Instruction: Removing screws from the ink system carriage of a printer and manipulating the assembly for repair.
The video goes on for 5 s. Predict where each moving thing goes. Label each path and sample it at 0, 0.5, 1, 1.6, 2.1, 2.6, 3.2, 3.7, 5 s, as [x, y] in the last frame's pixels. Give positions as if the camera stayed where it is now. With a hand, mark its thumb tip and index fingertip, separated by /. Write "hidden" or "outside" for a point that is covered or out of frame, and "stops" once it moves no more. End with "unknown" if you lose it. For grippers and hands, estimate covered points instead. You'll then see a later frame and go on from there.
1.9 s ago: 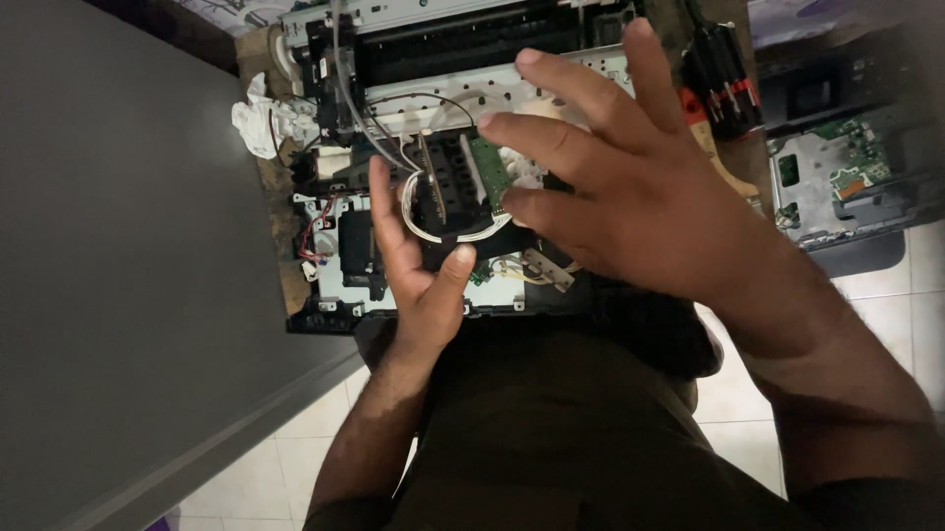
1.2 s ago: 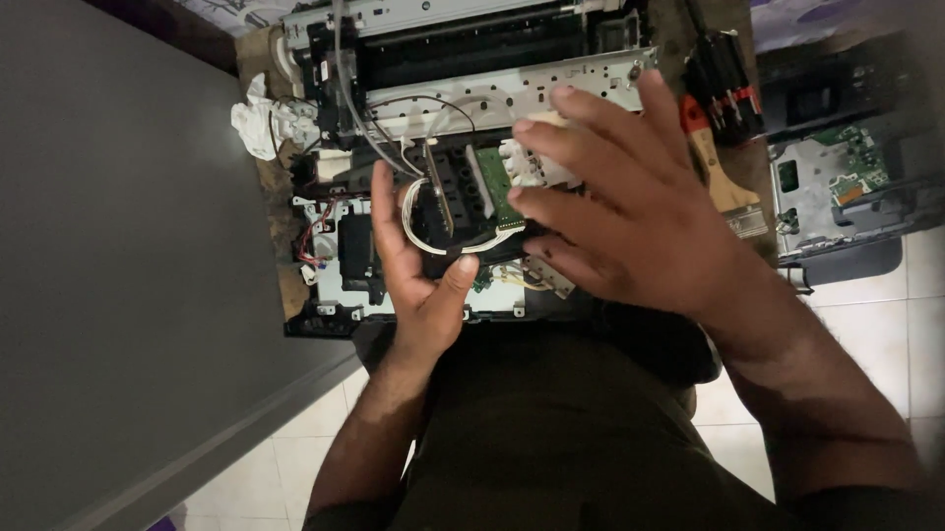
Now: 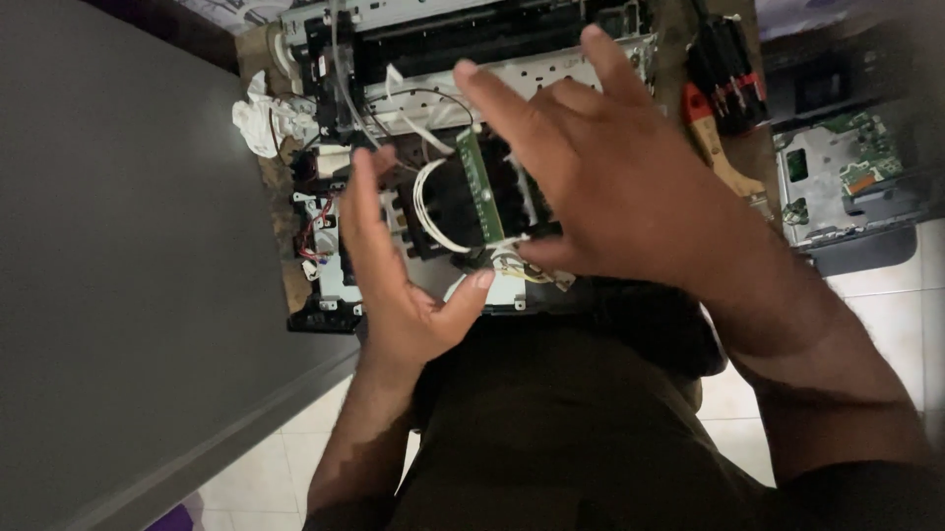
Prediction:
black ink carriage assembly with green circuit board: [472, 192] [464, 144] [456, 147] [459, 154] [452, 156] stops
left hand: [488, 265]/[360, 158] [452, 258]/[355, 204] [437, 217]/[438, 191] [426, 214]/[421, 190] [421, 211]/[415, 176] [422, 217]/[415, 174] [424, 220]/[417, 178] [425, 217]/[419, 182] [423, 215]/[414, 167]
right hand: [526, 258]/[474, 74] [482, 218]/[508, 10] [476, 224]/[509, 14] [588, 198]/[595, 212] [573, 266]/[568, 260] [544, 236]/[540, 236] [558, 246]/[565, 249] [532, 156]/[551, 149] [521, 183]/[520, 175]

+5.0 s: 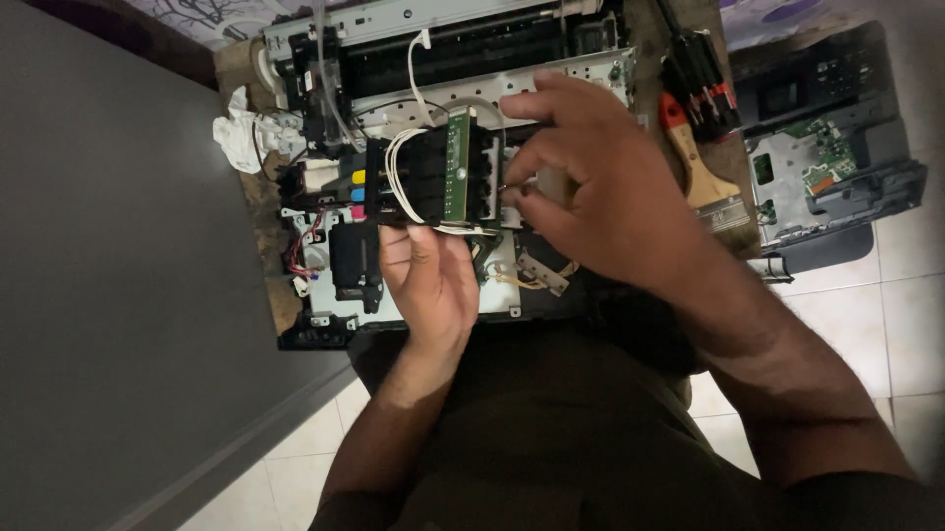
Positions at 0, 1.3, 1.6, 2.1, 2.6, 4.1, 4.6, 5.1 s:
black and red multi-bit screwdriver: [701, 87] [701, 87] [701, 87] [701, 87] [701, 87] [689, 63] [751, 185] [715, 208]
right hand: [514, 193]/[513, 185] [509, 196]/[507, 184] [509, 202]/[509, 184] [507, 201]/[508, 185] [517, 206]/[515, 189] [678, 91]/[682, 34] [747, 219]/[699, 142] [746, 235]/[639, 186]

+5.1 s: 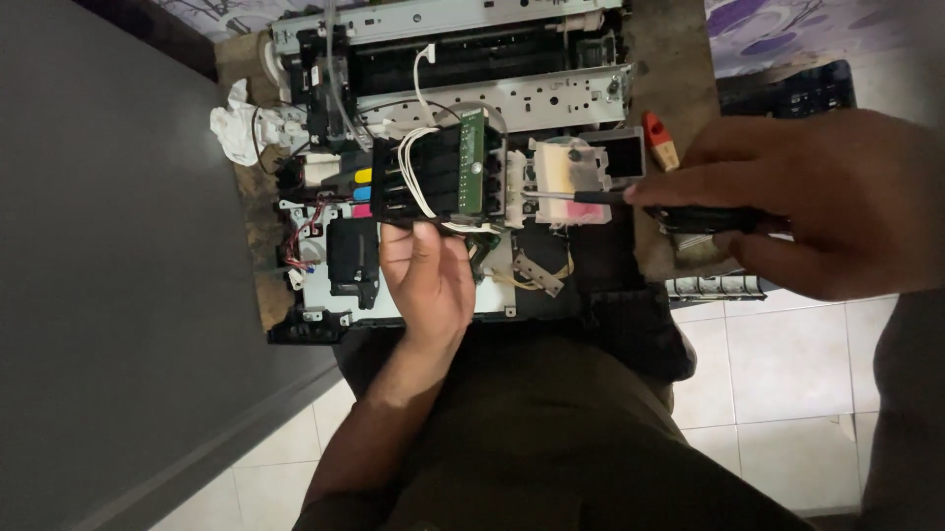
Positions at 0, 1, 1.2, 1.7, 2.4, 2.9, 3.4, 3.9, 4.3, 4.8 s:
black and red multi-bit screwdriver: [706, 215] [693, 205] [692, 204] [693, 211] [690, 214] [697, 179] [692, 161] [695, 177] [685, 196] [679, 192]
left hand: [423, 225]/[412, 181] [425, 224]/[416, 178] [423, 224]/[410, 173] [423, 224]/[411, 177] [422, 226]/[413, 187] [423, 231]/[411, 191] [408, 209]/[403, 176] [411, 222]/[405, 193] stops
right hand: [735, 240]/[638, 190] [720, 227]/[622, 181] [720, 225]/[620, 181] [714, 241]/[611, 182] [693, 258]/[669, 188] [696, 238]/[654, 128] [689, 207]/[662, 124] [699, 228]/[691, 143] [683, 248]/[666, 162] [686, 225]/[667, 164]

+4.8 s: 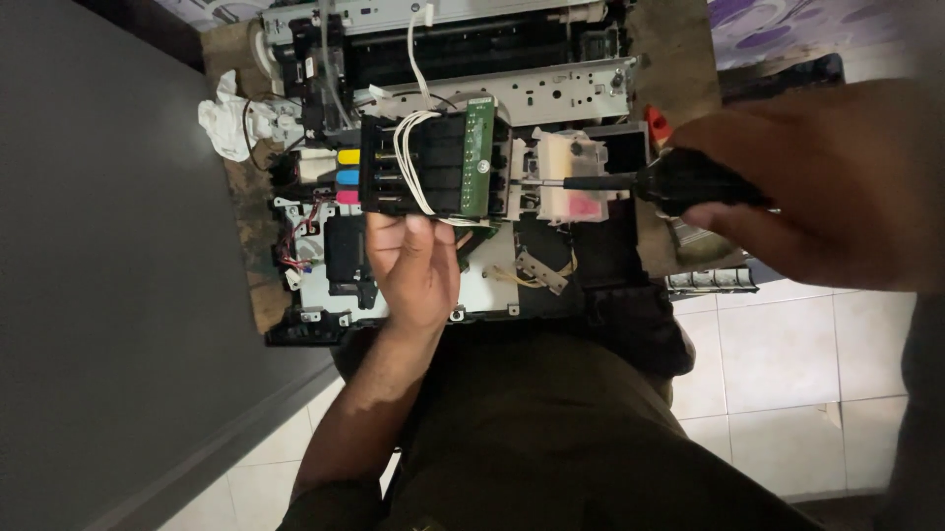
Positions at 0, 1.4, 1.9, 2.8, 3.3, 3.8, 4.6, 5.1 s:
black and red multi-bit screwdriver: [697, 183] [690, 209] [695, 203] [701, 223] [702, 215] [707, 207] [704, 225] [698, 227]
left hand: [418, 221]/[407, 184] [418, 219]/[408, 174] [421, 219]/[410, 175] [426, 219]/[412, 167] [427, 219]/[419, 180] [429, 217]/[418, 168] [429, 221]/[417, 173] [425, 219]/[415, 178]
right hand: [701, 217]/[681, 154] [683, 240]/[676, 195] [684, 258]/[706, 193] [699, 244]/[705, 215] [700, 250]/[707, 201] [700, 246]/[726, 204] [694, 288]/[680, 193] [702, 274]/[685, 203]

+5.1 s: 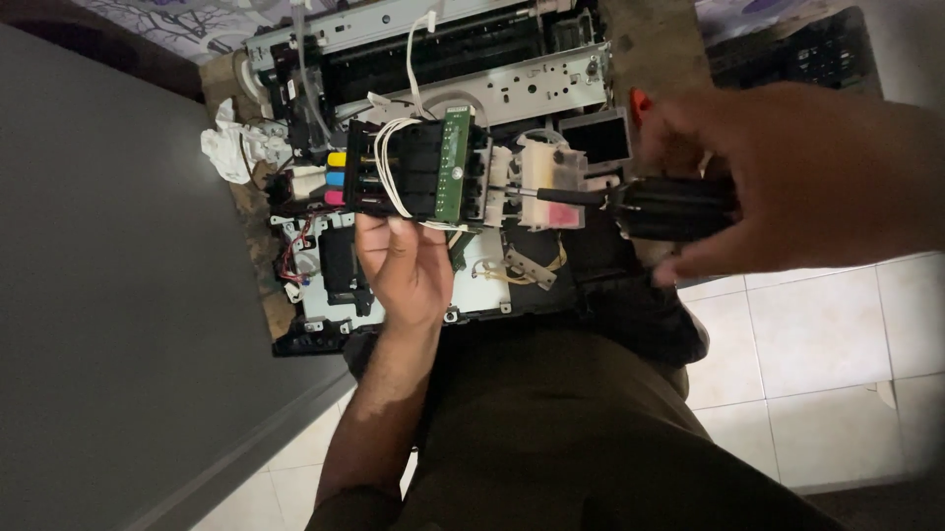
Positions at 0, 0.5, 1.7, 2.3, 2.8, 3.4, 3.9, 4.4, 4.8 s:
black ink carriage assembly with green circuit board: [436, 171] [434, 172] [438, 176] [438, 179] [443, 175] [461, 182] [450, 198] [453, 192] [447, 185]
black and red multi-bit screwdriver: [673, 208] [672, 198] [676, 186] [671, 190] [673, 196] [837, 110] [686, 57] [662, 85] [667, 103]
left hand: [403, 222]/[392, 183] [398, 223]/[384, 174] [405, 224]/[395, 182] [401, 226]/[391, 183] [407, 224]/[401, 189] [423, 238]/[400, 192] [415, 253]/[390, 210] [426, 243]/[418, 233] [418, 236]/[409, 242]
right hand: [681, 256]/[660, 184] [663, 269]/[661, 178] [675, 219]/[657, 181] [668, 241]/[650, 155] [663, 229]/[640, 149] [827, 114]/[820, 79] [664, 65]/[668, 34] [657, 91]/[683, 38] [633, 206]/[682, 113]

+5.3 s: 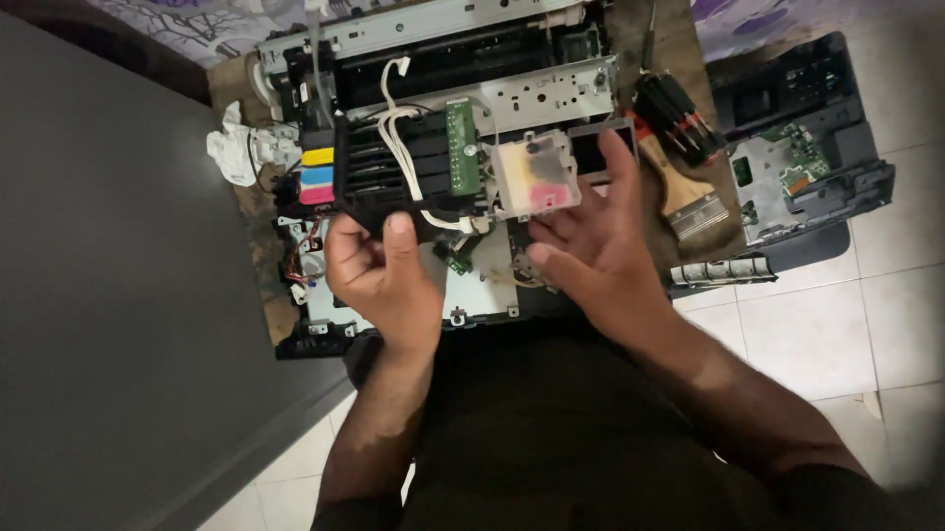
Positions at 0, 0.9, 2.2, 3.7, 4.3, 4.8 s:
black ink carriage assembly with green circuit board: [428, 165] [437, 162] [432, 168] [436, 152] [445, 157] [459, 159]
left hand: [398, 218]/[387, 214] [449, 220]/[331, 181] [426, 233]/[383, 174] [406, 212]/[387, 152] [421, 212]/[388, 144] [438, 214]/[388, 138]
right hand: [538, 249]/[601, 132] [520, 202]/[554, 111] [502, 221]/[526, 129] [485, 232]/[507, 147] [484, 231]/[518, 116] [483, 232]/[519, 110]

